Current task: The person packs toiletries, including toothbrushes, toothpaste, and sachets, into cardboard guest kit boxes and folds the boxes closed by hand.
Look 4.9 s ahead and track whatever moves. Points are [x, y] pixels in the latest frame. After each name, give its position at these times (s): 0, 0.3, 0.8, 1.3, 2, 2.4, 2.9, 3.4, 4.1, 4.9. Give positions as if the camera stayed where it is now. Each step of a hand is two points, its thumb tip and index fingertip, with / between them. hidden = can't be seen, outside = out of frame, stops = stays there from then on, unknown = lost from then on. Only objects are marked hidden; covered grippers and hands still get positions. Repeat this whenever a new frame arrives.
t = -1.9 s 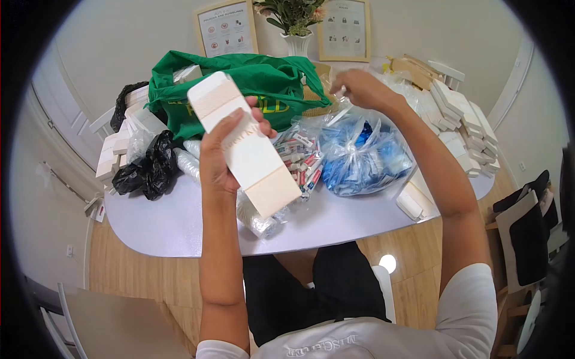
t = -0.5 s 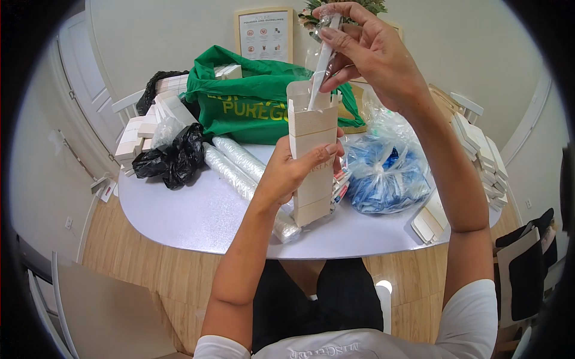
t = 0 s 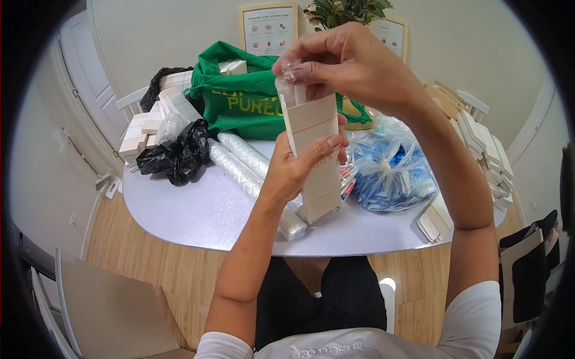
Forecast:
cream Guest Kit cardboard box: [314, 153] [297, 150] [297, 149] [307, 149] [308, 150] [309, 150] [320, 156] [346, 184] [345, 189] [347, 191]
white toothbrush in clear wrapper: [296, 83] [256, 82] hidden hidden hidden hidden hidden hidden hidden hidden
blue and white sachet: hidden hidden hidden hidden hidden [399, 154] [399, 155] [432, 92] [350, 125] [354, 150]
left hand: [340, 139]/[341, 121] [315, 127]/[318, 121] [299, 119]/[302, 106] [333, 162]/[340, 125] [333, 151]/[339, 123] [330, 144]/[337, 120] [334, 134]/[343, 112] [371, 181]/[377, 152] [376, 180]/[371, 159] [379, 184]/[374, 164]
right hand: [286, 74]/[282, 74] [257, 86]/[271, 82] [256, 125]/[267, 97] [391, 154]/[390, 154] [402, 135]/[407, 138] [393, 162]/[395, 154] [402, 159]/[405, 148] [444, 96]/[438, 87] [363, 123]/[370, 113] [362, 151]/[365, 142]

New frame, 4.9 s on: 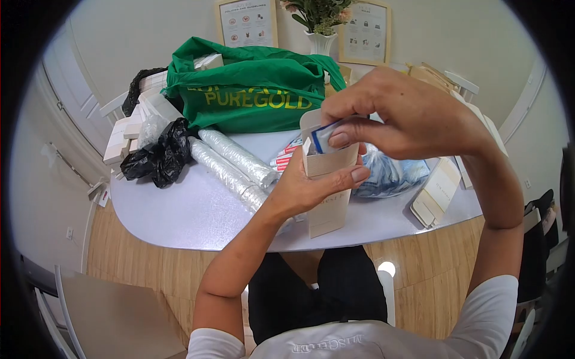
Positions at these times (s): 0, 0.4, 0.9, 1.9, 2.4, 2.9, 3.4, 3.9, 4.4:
cream Guest Kit cardboard box: [329, 181] [328, 183] [329, 188] [325, 186] [297, 162] [216, 139] [231, 142] [281, 163] [256, 128]
left hand: [363, 172]/[357, 150] [363, 173]/[355, 154] [366, 187]/[357, 151] [356, 179]/[347, 143] [306, 142]/[305, 116] [189, 90]/[207, 76] [277, 139]/[267, 103] [305, 160]/[304, 123] [292, 133]/[286, 101]
right hand: [340, 136]/[343, 127] [330, 135]/[343, 125] [339, 180]/[348, 148] [328, 167]/[319, 144] [276, 131]/[278, 113] [340, 117]/[335, 112] [336, 134]/[335, 133] [329, 136]/[329, 134] [335, 125]/[332, 122]

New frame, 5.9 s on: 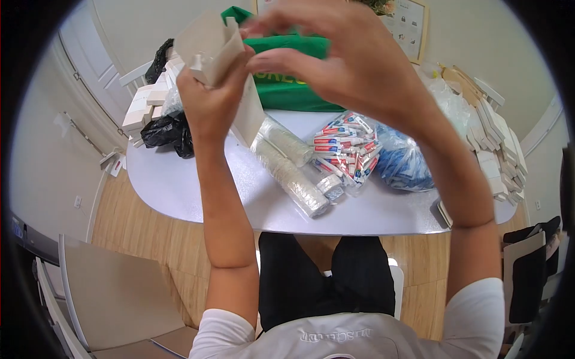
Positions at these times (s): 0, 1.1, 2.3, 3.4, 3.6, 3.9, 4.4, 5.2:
cream Guest Kit cardboard box: [232, 81] [261, 85] [357, 159] [364, 160] [365, 160] [366, 162] [371, 164] [372, 171]
left hand: [247, 55]/[238, 40] [287, 57]/[276, 39] [398, 149]/[392, 126] [361, 128]/[385, 130] [364, 132]/[387, 120] [357, 135]/[380, 123] [383, 131]/[412, 126] [345, 130]/[406, 141]
right hand: [263, 69]/[267, 53] [315, 167]/[314, 162] [393, 110]/[377, 105] [384, 161]/[385, 132] [399, 147]/[415, 121] [398, 147]/[414, 129] [454, 96]/[431, 103] [407, 141]/[395, 121]

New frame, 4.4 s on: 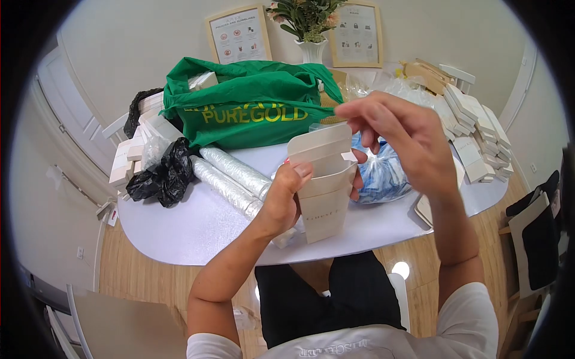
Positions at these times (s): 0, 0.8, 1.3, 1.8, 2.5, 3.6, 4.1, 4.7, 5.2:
cream Guest Kit cardboard box: [323, 190] [324, 197] [325, 198] [326, 195] [328, 197] [470, 161] stops
banded stack of flat boxes: [426, 208] [426, 208] [426, 208] [426, 208] [426, 208] [426, 208] [485, 209] [472, 246] [441, 223]
left hand: [306, 165]/[351, 145] [264, 177]/[352, 161] [263, 168]/[352, 163] [337, 185]/[304, 146] [342, 195]/[308, 172] [310, 165]/[304, 142] [385, 214]/[394, 195] [451, 251]/[447, 242] [445, 245]/[426, 219]
right hand: [373, 105]/[354, 120] [335, 167]/[323, 149] [338, 159]/[322, 149] [354, 155]/[335, 133] [356, 184]/[358, 135] [466, 148]/[459, 138] [450, 213]/[434, 191] [478, 254]/[496, 214] [485, 261]/[487, 215]

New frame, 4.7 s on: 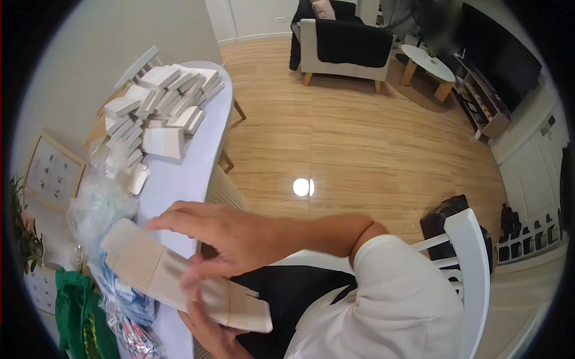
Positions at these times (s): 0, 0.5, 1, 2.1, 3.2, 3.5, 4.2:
banded stack of flat boxes: [184, 280] [169, 277] [162, 275] [146, 256] [151, 241] stops
cream Guest Kit cardboard box: hidden [167, 256] [185, 227] [133, 149] hidden hidden hidden
left hand: [193, 292]/[196, 271] [188, 291]/[170, 278] [179, 292]/[161, 278] [150, 234]/[140, 220] unknown
right hand: [193, 283]/[151, 233] [196, 292]/[162, 229] [181, 229]/[176, 201] [99, 102]/[104, 84] [90, 358]/[73, 342] outside [82, 342]/[73, 338]

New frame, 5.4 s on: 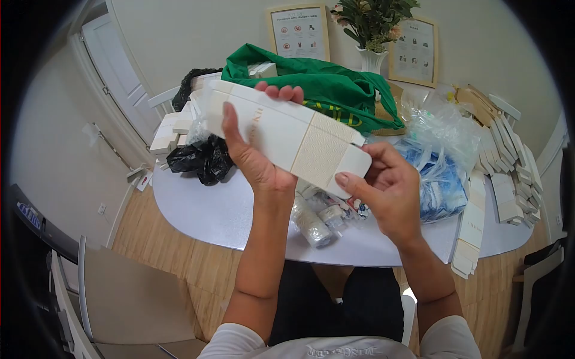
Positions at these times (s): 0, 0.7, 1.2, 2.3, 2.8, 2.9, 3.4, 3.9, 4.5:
cream Guest Kit cardboard box: [283, 135] [315, 139] [322, 127] [321, 141] [321, 145] [322, 145] [304, 130] [308, 125] [301, 127]
left hand: [226, 107]/[262, 89] [312, 101]/[342, 114] [344, 123]/[353, 118] [345, 123]/[336, 116] [338, 121]/[334, 110] [340, 123]/[336, 113] [317, 112]/[316, 101] [321, 119]/[328, 109] [322, 119]/[325, 106]
right hand: [341, 178]/[347, 148] [347, 187]/[348, 167] [366, 164]/[361, 126] [339, 174]/[335, 162] [338, 171]/[334, 159] [338, 173]/[335, 166] [343, 167]/[338, 161] [354, 169]/[346, 154] [328, 187]/[341, 165]

